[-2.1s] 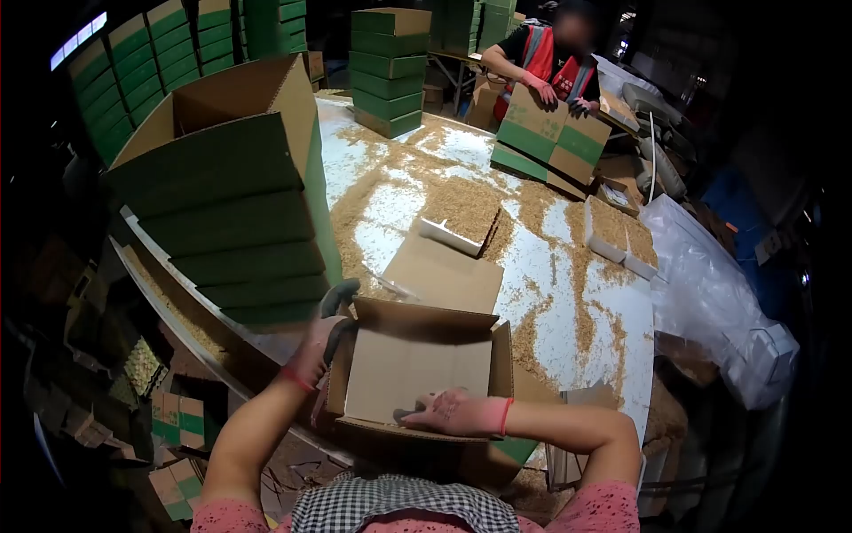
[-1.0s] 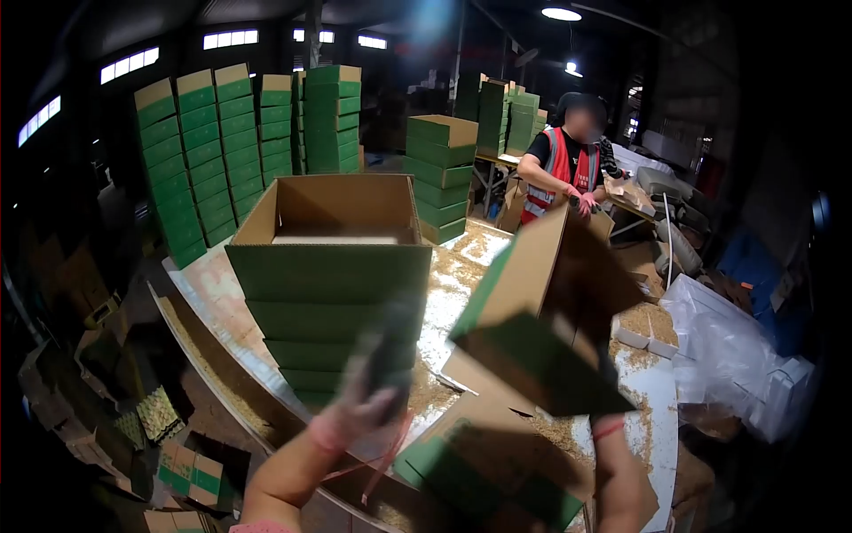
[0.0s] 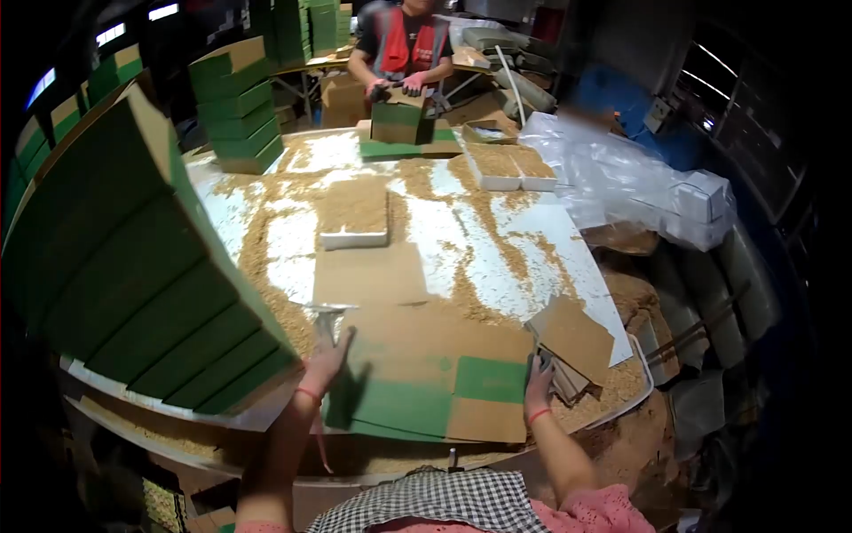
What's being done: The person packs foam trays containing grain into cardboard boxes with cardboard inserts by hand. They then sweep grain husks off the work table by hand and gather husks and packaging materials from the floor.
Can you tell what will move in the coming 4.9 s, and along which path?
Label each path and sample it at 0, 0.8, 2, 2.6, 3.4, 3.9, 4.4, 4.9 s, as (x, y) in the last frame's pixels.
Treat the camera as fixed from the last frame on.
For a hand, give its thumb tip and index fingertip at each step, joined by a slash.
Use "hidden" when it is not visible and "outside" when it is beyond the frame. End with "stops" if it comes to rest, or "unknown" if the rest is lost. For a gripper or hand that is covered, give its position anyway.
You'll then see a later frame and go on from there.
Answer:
green and brown cardboard box: (433, 373) (498, 327) (471, 381) (435, 328) (370, 329) (400, 348) (418, 362) (424, 376)
white foam tray of grain: (355, 213) (355, 213) (355, 213) (355, 213) (365, 202) (444, 232) (463, 259) (387, 393)
left hand: (353, 344)/(327, 317) (413, 399)/(385, 350) (513, 423)/(514, 373) (346, 373)/(341, 348) (331, 380)/(321, 352) (331, 379)/(327, 364) (331, 324)/(336, 295) (318, 381)/(319, 346)
right hand: (530, 355)/(539, 351) (524, 290)/(530, 259) (469, 317)/(463, 291) (439, 410)/(421, 370) (373, 217)/(371, 232) (477, 217)/(475, 220) (523, 228)/(503, 223) (425, 351)/(420, 343)

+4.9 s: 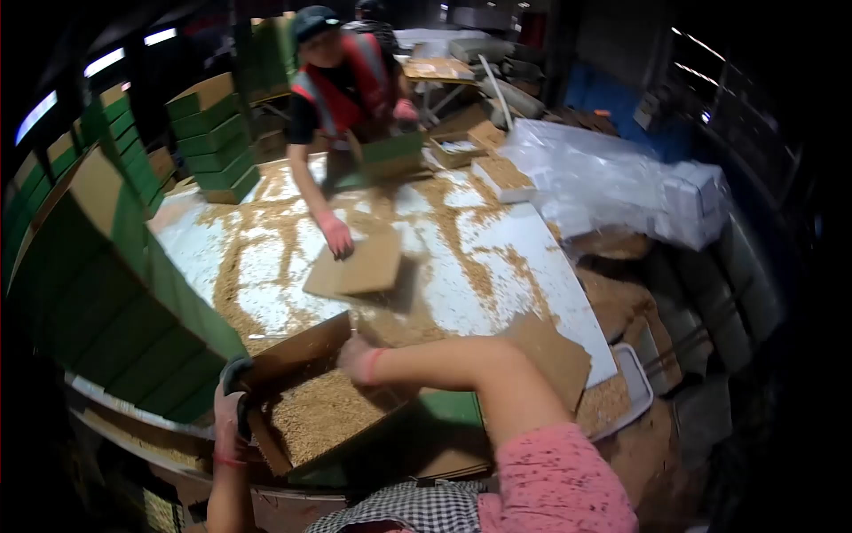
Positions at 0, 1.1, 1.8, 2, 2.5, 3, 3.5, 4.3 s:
green and brown cardboard box: (326, 400) (315, 444) (313, 411) (309, 322) (80, 151) hidden hidden hidden
cardboard insert sheet: hidden (314, 390) (325, 417) (350, 339) hidden hidden hidden hidden
stack of green boxes: (133, 326) (133, 326) (133, 326) (133, 326) (133, 326) (118, 259) (73, 281) (38, 300)
left hand: (245, 397)/(249, 366) (237, 410)/(214, 375) (285, 431)/(261, 416) (243, 385)/(225, 353) (37, 319)/(41, 301) unknown
right hand: (359, 374)/(357, 367) (313, 447)/(292, 447) (358, 389)/(364, 365) (373, 312)/(369, 300) (121, 110)/(123, 124) (241, 337)/(244, 287) (169, 401)/(166, 386) (81, 333)/(80, 320)

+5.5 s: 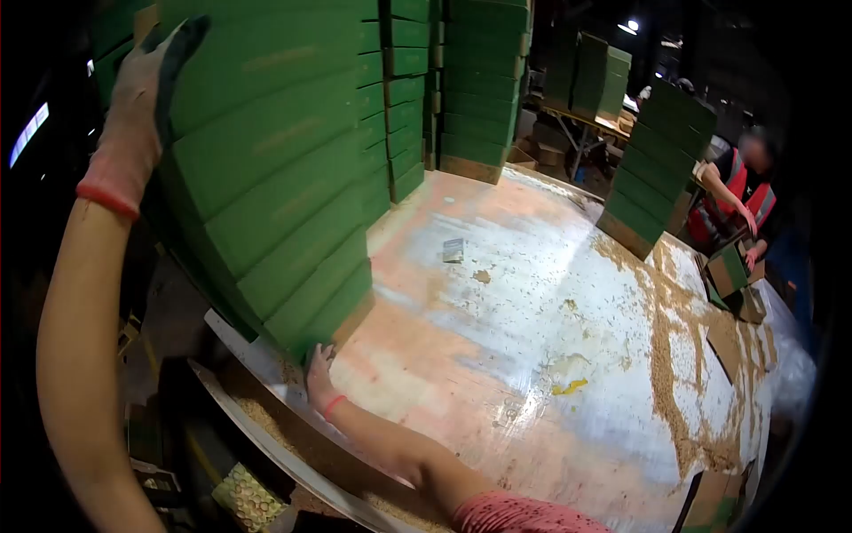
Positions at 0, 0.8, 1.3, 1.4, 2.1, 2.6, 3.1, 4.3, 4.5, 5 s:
stack of green boxes: (273, 173) (476, 228) stops
small plastic packet: (453, 249) (434, 281) (657, 529) outside hidden hidden hidden hidden hidden hidden
brown cardboard sheet: (723, 344) (723, 344) (723, 344) (723, 344) (723, 344) (722, 357) (718, 414) (736, 478) (732, 477) (728, 505)
left hand: (191, 28)/(201, 24) (402, 415)/(394, 381) (453, 422)/(446, 396) (549, 460)/(552, 435) (732, 399)/(740, 368) (732, 361)/(726, 345) (724, 395)/(724, 375) unknown
right hand: (311, 365)/(318, 345) (433, 296)/(434, 289) outside/(643, 529) outside unknown

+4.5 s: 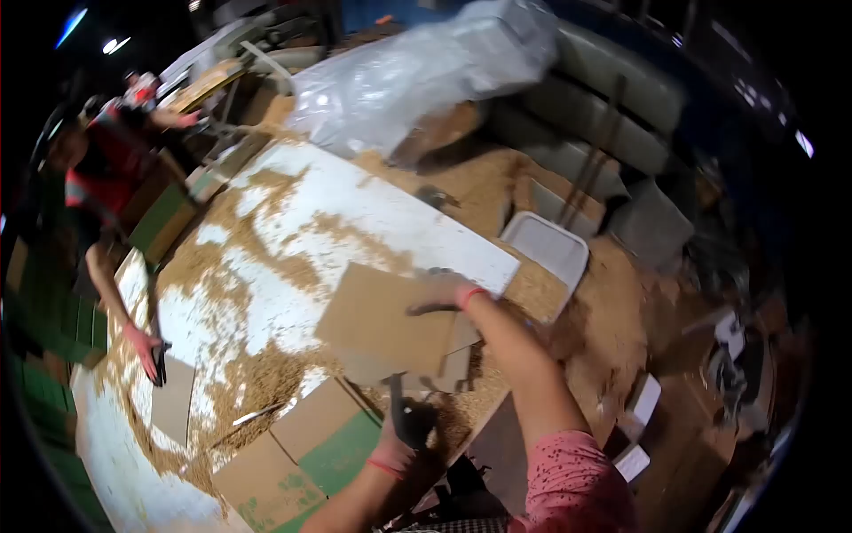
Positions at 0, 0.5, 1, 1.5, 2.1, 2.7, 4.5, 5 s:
brown cardboard sheet: (386, 320) (428, 355) (534, 389) (631, 354) (657, 299) hidden hidden hidden
pile of cardboard sheets: (426, 366) (434, 385) (540, 413) (635, 357) (657, 304) hidden hidden hidden
left hand: (424, 410)/(424, 394) (417, 410)/(414, 387) (552, 410)/(546, 406) (635, 335)/(626, 333) (572, 422)/(552, 424) outside unknown
right hand: (412, 318)/(414, 286) (481, 404)/(508, 375) (595, 441)/(587, 423) (670, 354)/(666, 351) (664, 329)/(666, 328) (540, 356)/(526, 340) unknown

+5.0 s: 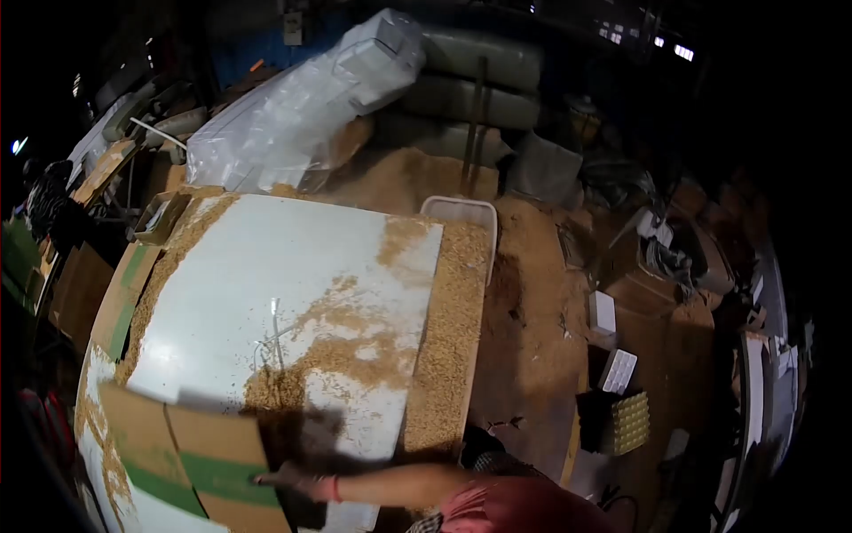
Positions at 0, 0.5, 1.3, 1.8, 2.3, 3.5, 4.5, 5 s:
bundle of flattened green and brown boxes: hidden (360, 292) (620, 466) hidden outside hidden hidden hidden
plastic bag of foam trays: (306, 107) (306, 107) (306, 107) (306, 107) (306, 107) (306, 107) (348, 84) (357, 83)

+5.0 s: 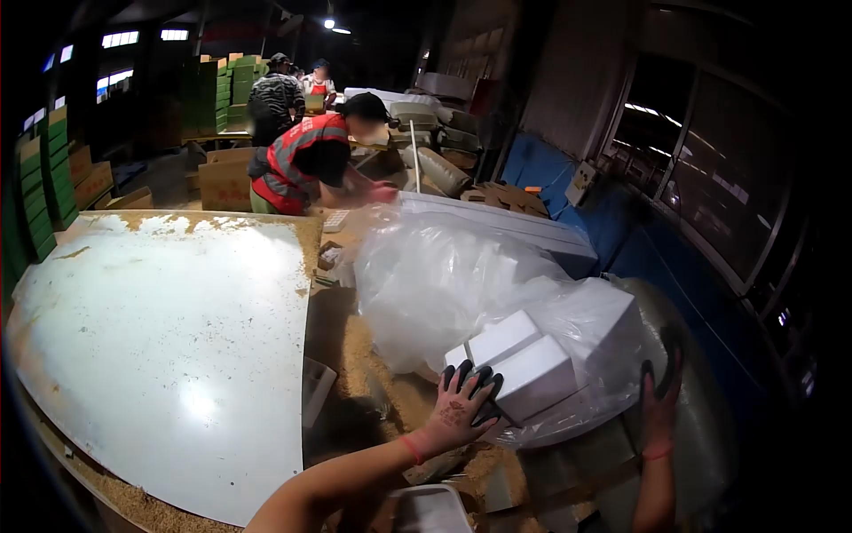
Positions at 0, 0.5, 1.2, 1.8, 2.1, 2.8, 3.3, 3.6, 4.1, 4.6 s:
plastic bag of foam trays: (506, 326) (505, 325) (476, 312) (496, 333) stops
white shovel with wooden handle: (429, 512) (429, 512) (429, 512) (429, 512) (429, 512) outside hidden outside outside outside
woven sack of husks: hidden hidden hidden hidden hidden (457, 495) (457, 495) (457, 495) (461, 462) (438, 472)
left hand: (494, 420)/(496, 381) (293, 510)/(276, 487) (263, 482)/(250, 456) (262, 481)/(253, 456) (255, 478)/(251, 457) outside outside outside (455, 471)/(432, 457) (442, 462)/(435, 456)
right hand: (646, 378)/(664, 351) (459, 405)/(457, 362) (444, 323)/(447, 303) outside/(371, 532) (563, 508)/(573, 506) unknown

